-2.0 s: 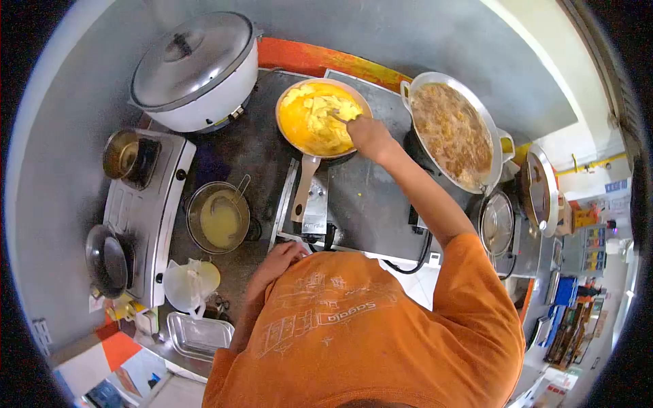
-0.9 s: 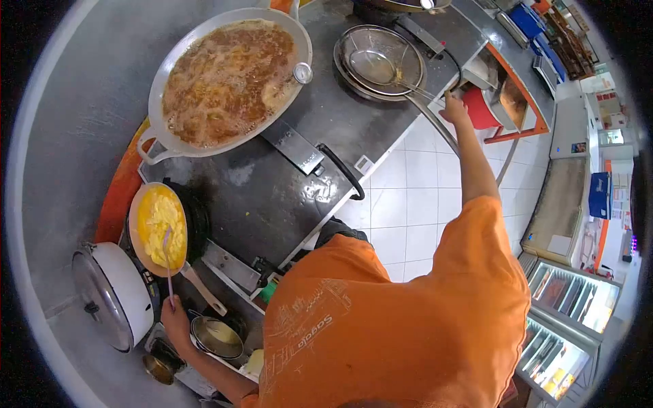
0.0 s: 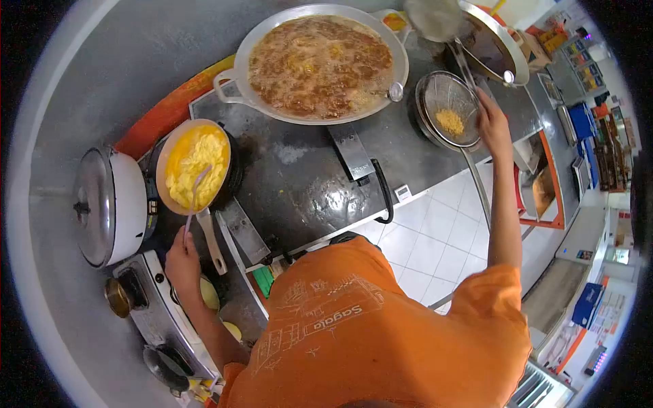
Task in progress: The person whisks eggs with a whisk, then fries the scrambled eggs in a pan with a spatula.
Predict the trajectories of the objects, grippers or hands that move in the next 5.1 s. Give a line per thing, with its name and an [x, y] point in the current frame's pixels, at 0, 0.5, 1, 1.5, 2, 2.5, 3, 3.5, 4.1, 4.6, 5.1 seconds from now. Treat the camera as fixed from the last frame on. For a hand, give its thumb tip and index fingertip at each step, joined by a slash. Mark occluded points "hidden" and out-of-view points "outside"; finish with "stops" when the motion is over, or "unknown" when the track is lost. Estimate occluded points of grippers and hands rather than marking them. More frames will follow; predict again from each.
pale purple spatula: [194, 200] [187, 219] [188, 220] [186, 220] [189, 218] stops
small mesh skimmer: [449, 37] [383, 64] [347, 79] [323, 71] [370, 61] [344, 41] [326, 67] [392, 45] [363, 71] [349, 77] [374, 63]
left hand: [188, 235]/[184, 228] [194, 253]/[187, 245] [193, 252]/[187, 244] [192, 252]/[185, 244] [195, 252]/[188, 242] [196, 251]/[189, 241] [199, 248]/[191, 237] [197, 250]/[189, 241] [198, 248]/[191, 238] [200, 246]/[192, 232] [198, 246]/[190, 231]
right hand: [479, 103]/[476, 89] [425, 58]/[403, 56] [369, 86]/[357, 82] [332, 84]/[327, 84] [391, 70]/[382, 72] [376, 72]/[378, 72] [398, 91]/[381, 80] [430, 64]/[421, 61] [378, 82]/[369, 78] [362, 84]/[354, 84] [403, 86]/[394, 83]

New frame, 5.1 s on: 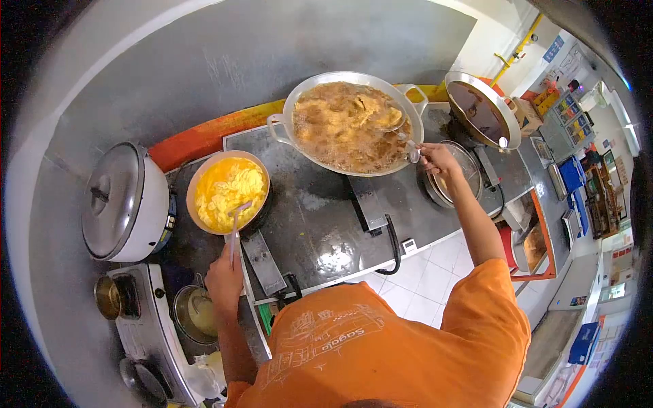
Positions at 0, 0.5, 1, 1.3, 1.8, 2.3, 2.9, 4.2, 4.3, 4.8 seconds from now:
pale purple spatula: [235, 226] [234, 225] [232, 224] [234, 224] [237, 222] [246, 222] [252, 226] [208, 153] [208, 155] [204, 180]
small mesh skimmer: [399, 131] [382, 118] [378, 126] [362, 124] [364, 131] [418, 119] [452, 182] [442, 187] stops
left hand: [237, 256]/[230, 242] [237, 253]/[230, 242] [235, 253]/[229, 241] [238, 251]/[231, 237] [240, 248]/[232, 235] [250, 247]/[240, 237] [266, 252]/[251, 236] [232, 270]/[240, 270] [233, 270]/[244, 267] [250, 301]/[268, 307]
right hand: [422, 150]/[414, 147] [408, 142]/[407, 140] [429, 151]/[419, 142] [405, 145]/[397, 141] [408, 158]/[405, 156] [451, 164]/[442, 157] [460, 227]/[461, 212] [211, 139]/[214, 131] [206, 138]/[210, 131] [198, 166]/[201, 160]

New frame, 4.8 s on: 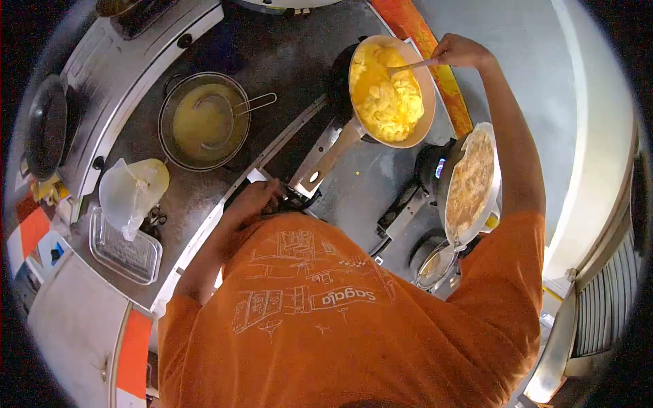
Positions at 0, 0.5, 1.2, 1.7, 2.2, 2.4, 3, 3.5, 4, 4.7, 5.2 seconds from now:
pale purple spatula: [410, 66] [406, 135] [400, 116] [426, 143] [406, 139] [420, 119] [447, 98] [425, 149] [421, 96] [428, 168] [418, 113]
left hand: [277, 179]/[277, 196] [288, 198]/[282, 198] [290, 200]/[281, 202] [290, 196]/[287, 205] [293, 198]/[288, 200] [291, 193]/[286, 204] [342, 155]/[337, 166] [324, 139]/[334, 164] [266, 194]/[271, 198] [246, 197]/[250, 196] [241, 202]/[243, 202]
right hand: [432, 62]/[435, 60] [453, 159]/[446, 149] [427, 151]/[419, 132] [463, 174]/[455, 158] [428, 159]/[420, 146] [439, 136]/[430, 121] [477, 117]/[478, 111] [452, 178]/[444, 161] [446, 119]/[443, 116] [459, 191]/[453, 183] [440, 130]/[439, 129]

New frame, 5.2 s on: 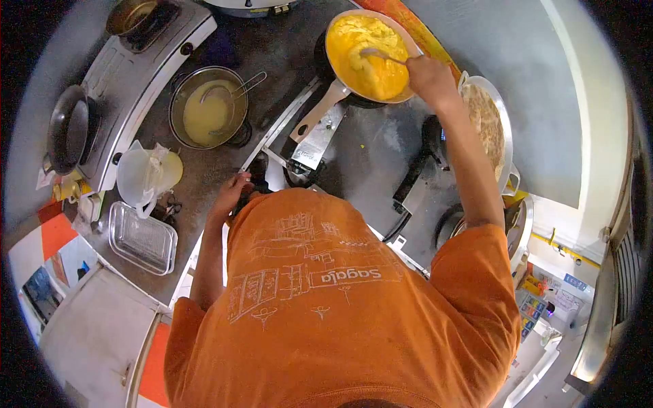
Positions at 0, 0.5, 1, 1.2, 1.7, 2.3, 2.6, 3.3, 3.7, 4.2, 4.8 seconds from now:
pale purple spatula: [391, 59] [424, 49] [388, 76] [387, 59] [429, 43] [410, 47] [392, 39] [388, 99] [386, 70] [395, 38] [392, 83]
left hand: [245, 175]/[250, 178] [259, 172]/[261, 176] [259, 169]/[261, 172] [258, 169]/[260, 173] [255, 168]/[256, 170] [228, 184]/[235, 188] [228, 185]/[234, 187] [243, 173]/[247, 177] [239, 177]/[241, 180] stops
right hand: [416, 69]/[416, 70] [455, 63]/[453, 58] [410, 97]/[408, 95] [407, 71]/[406, 69] [449, 46]/[462, 44] [435, 46]/[438, 47] [416, 38]/[420, 37] [417, 122]/[418, 121] [406, 94]/[406, 89] [431, 53]/[426, 50] [424, 105]/[420, 99]

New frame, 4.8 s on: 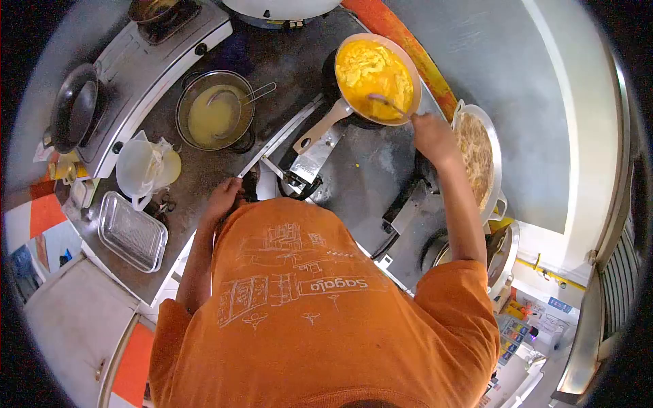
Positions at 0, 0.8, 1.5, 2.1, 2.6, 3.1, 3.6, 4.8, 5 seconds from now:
pale purple spatula: [394, 106] [427, 98] [399, 82] [414, 85] [396, 95] [397, 65] [405, 129] [393, 113] [383, 120]
left hand: [238, 179]/[239, 187] [237, 181]/[239, 187] [240, 179]/[241, 183] [241, 176]/[241, 181] [239, 178]/[239, 185] [252, 182]/[249, 188] [294, 189]/[289, 194] [297, 182]/[302, 192] [297, 183]/[302, 193]
right hand: [422, 129]/[418, 123] [461, 112]/[460, 111] [421, 102]/[420, 99] [452, 108]/[450, 104] [418, 113]/[418, 112] [419, 72]/[419, 70] [440, 148]/[433, 137] [430, 130]/[426, 120] [417, 137]/[412, 126]

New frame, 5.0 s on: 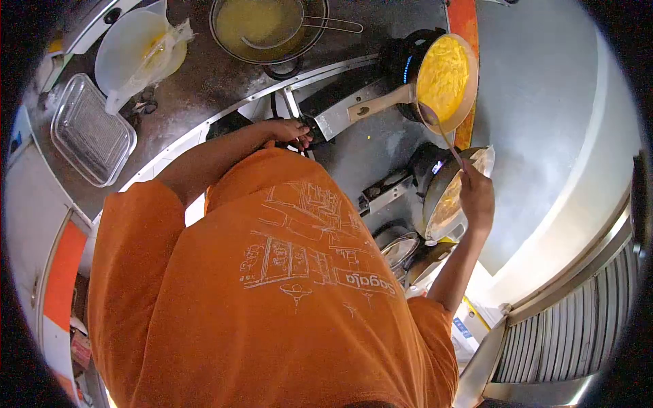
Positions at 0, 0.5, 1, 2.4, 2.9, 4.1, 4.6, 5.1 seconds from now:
pale purple spatula: [445, 138] [456, 101] [475, 94] [451, 106] [477, 89] [480, 99] [493, 113] [481, 79]
left hand: [309, 130]/[308, 142] [309, 131]/[308, 142] [309, 131]/[306, 146] [309, 130]/[309, 141] [302, 120]/[291, 122] [282, 114]/[276, 115] [272, 120]/[266, 116] [256, 122]/[254, 122]
right hand: [466, 175]/[466, 161] [469, 127]/[471, 129] [488, 116]/[489, 113] [465, 136]/[464, 134] [486, 116]/[486, 115] [490, 119]/[490, 117] [504, 124]/[509, 129] [497, 88]/[502, 91]

